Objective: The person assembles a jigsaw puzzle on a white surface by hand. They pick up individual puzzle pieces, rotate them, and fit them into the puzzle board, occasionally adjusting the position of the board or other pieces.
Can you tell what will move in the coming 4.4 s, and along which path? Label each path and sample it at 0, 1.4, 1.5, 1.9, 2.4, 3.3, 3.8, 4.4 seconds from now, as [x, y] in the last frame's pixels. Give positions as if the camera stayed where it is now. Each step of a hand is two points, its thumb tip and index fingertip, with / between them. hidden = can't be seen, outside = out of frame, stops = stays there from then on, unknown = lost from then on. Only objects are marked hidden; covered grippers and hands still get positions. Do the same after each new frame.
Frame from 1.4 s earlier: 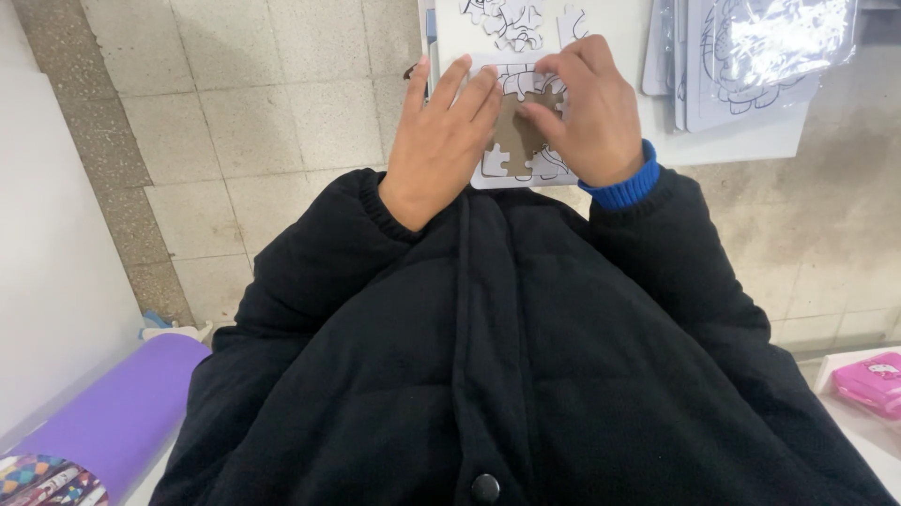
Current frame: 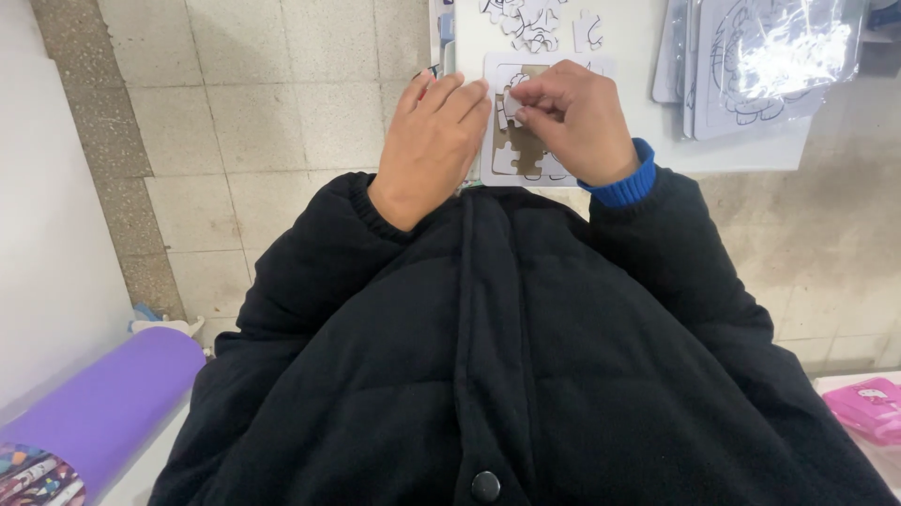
right hand: [521, 111]/[518, 93] [546, 92]/[548, 83] [540, 106]/[545, 89] [517, 126]/[524, 89] [514, 125]/[529, 109] [537, 98]/[544, 83] [523, 79]/[526, 66] [514, 97]/[520, 73]

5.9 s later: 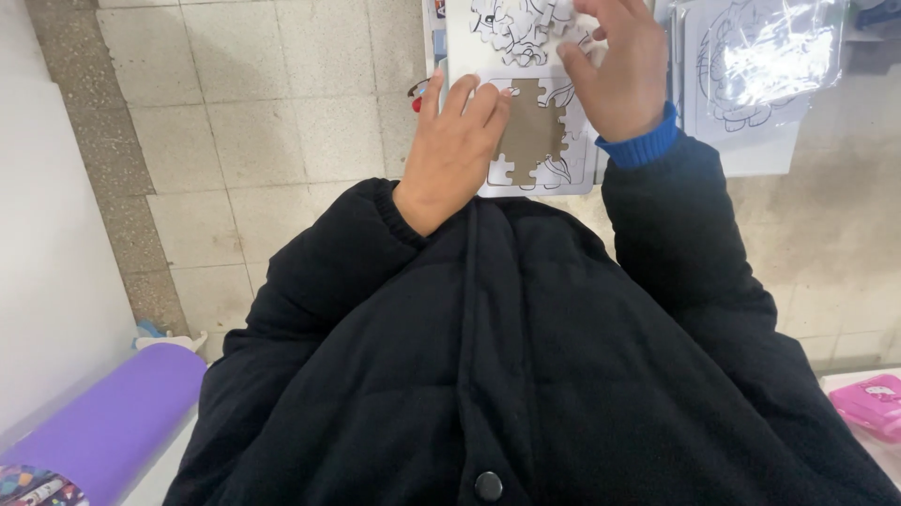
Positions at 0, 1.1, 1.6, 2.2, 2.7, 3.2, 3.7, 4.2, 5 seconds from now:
white jigsaw piece with dense black curves: hidden [527, 43] [532, 43] [530, 96] [513, 122] stops
left hand: [487, 127]/[504, 91] [486, 126]/[505, 85] [485, 128]/[506, 88] [485, 129]/[502, 99] [482, 134]/[496, 111] [485, 130]/[494, 113] [495, 167]/[502, 156] [503, 176]/[505, 152] [494, 167]/[497, 162]
right hand: [568, 50]/[580, 11] [541, 50]/[567, 21] [552, 46]/[560, 41] [556, 88]/[556, 74] [532, 110]/[530, 103] [525, 131]/[535, 105] [530, 135]/[543, 114] [517, 135]/[528, 116] [510, 141]/[528, 109]

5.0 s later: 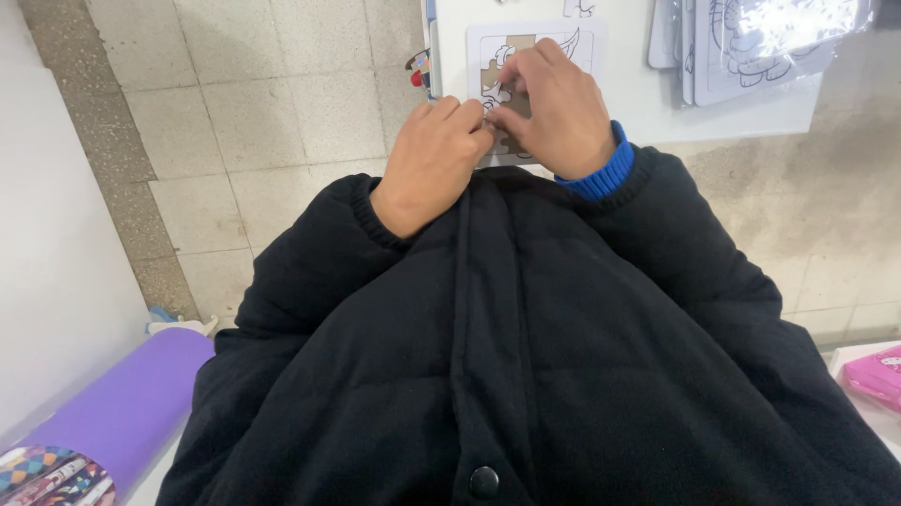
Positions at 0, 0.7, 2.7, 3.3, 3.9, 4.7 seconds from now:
white jigsaw piece with dense black curves: [496, 97] [563, 73] hidden hidden hidden hidden
left hand: [476, 143]/[480, 137] [487, 146]/[491, 141] [482, 147]/[487, 144] [483, 146]/[481, 146] [481, 148]/[483, 149] [495, 149]/[491, 141]
right hand: [493, 116]/[510, 80] [577, 65]/[576, 51] [581, 21]/[585, 21] [526, 129]/[510, 121] [523, 137]/[515, 125] [532, 145]/[518, 135]

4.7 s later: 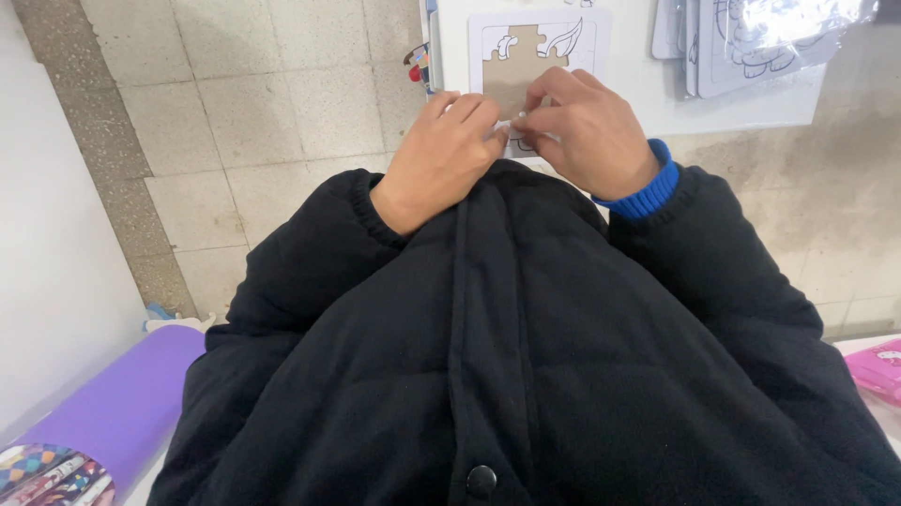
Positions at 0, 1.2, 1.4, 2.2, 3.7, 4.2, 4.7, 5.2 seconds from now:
white jigsaw piece with arch lines: hidden hidden hidden hidden hidden hidden [546, 34] [514, 42]
left hand: [496, 141]/[492, 134] [501, 155]/[499, 136] [501, 150]/[504, 127] [489, 141]/[498, 120] [486, 141]/[495, 134] [482, 142]/[492, 132] [484, 113]/[491, 67] [486, 111]/[489, 54]
right hand: [533, 138]/[519, 127] [543, 186]/[531, 138] [546, 183]/[529, 138] [564, 143]/[533, 113] outside outside [564, 33]/[558, 14] [540, 25]/[537, 14]

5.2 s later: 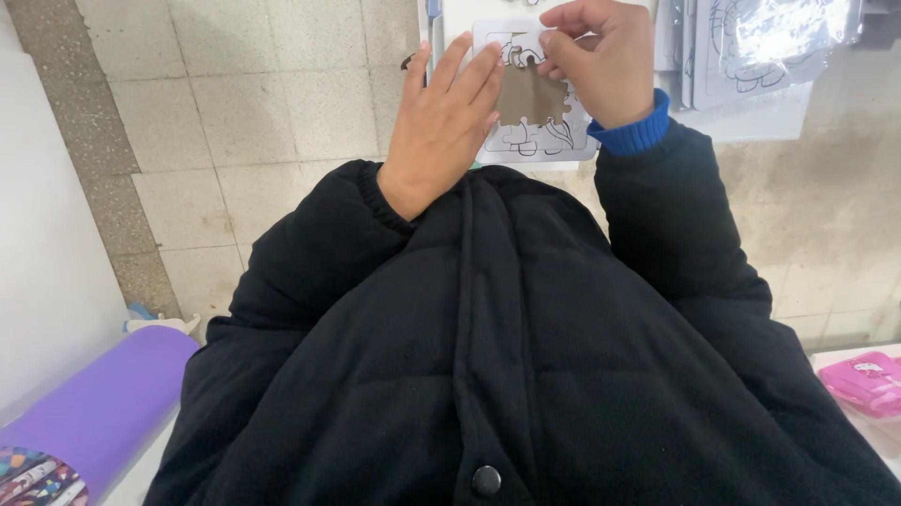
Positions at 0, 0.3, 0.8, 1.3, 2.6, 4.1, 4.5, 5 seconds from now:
white jigsaw piece with arch lines: [524, 49] [523, 50] [519, 49] [523, 49] [558, 40] hidden hidden hidden
right hand: [549, 34]/[546, 23] [548, 33]/[545, 28] [539, 36]/[540, 32] [594, 28]/[591, 12] [573, 38]/[573, 14] [544, 3]/outside outside [554, 25]/outside

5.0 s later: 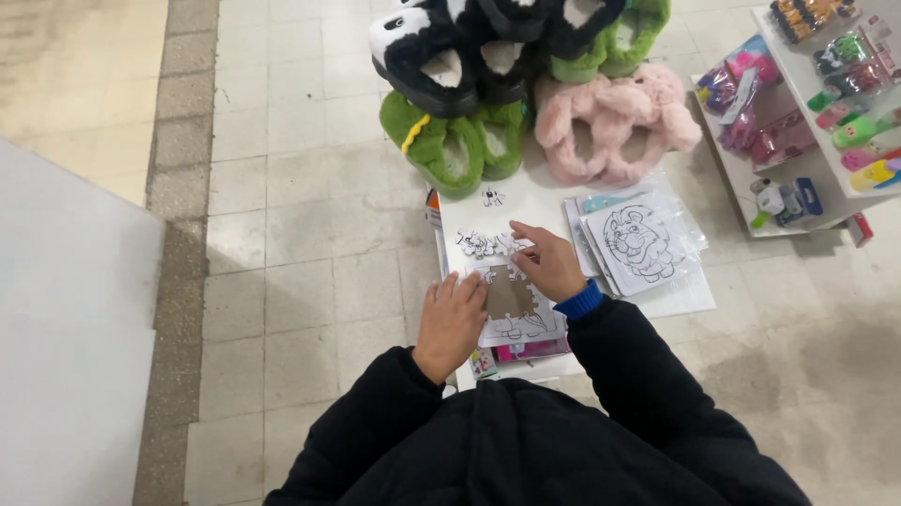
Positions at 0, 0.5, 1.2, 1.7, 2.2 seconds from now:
small white jigsaw piece with sparse lines: [518, 246] [506, 220] stops
left hand: [483, 315]/[483, 282] [464, 301]/[465, 279] [470, 286]/[447, 239] [478, 296]/[463, 261] [476, 287]/[464, 261]
right hand: [517, 260]/[513, 229] [507, 296]/[498, 265] [503, 302]/[498, 263] [489, 294]/[489, 256] [488, 317]/[489, 275]

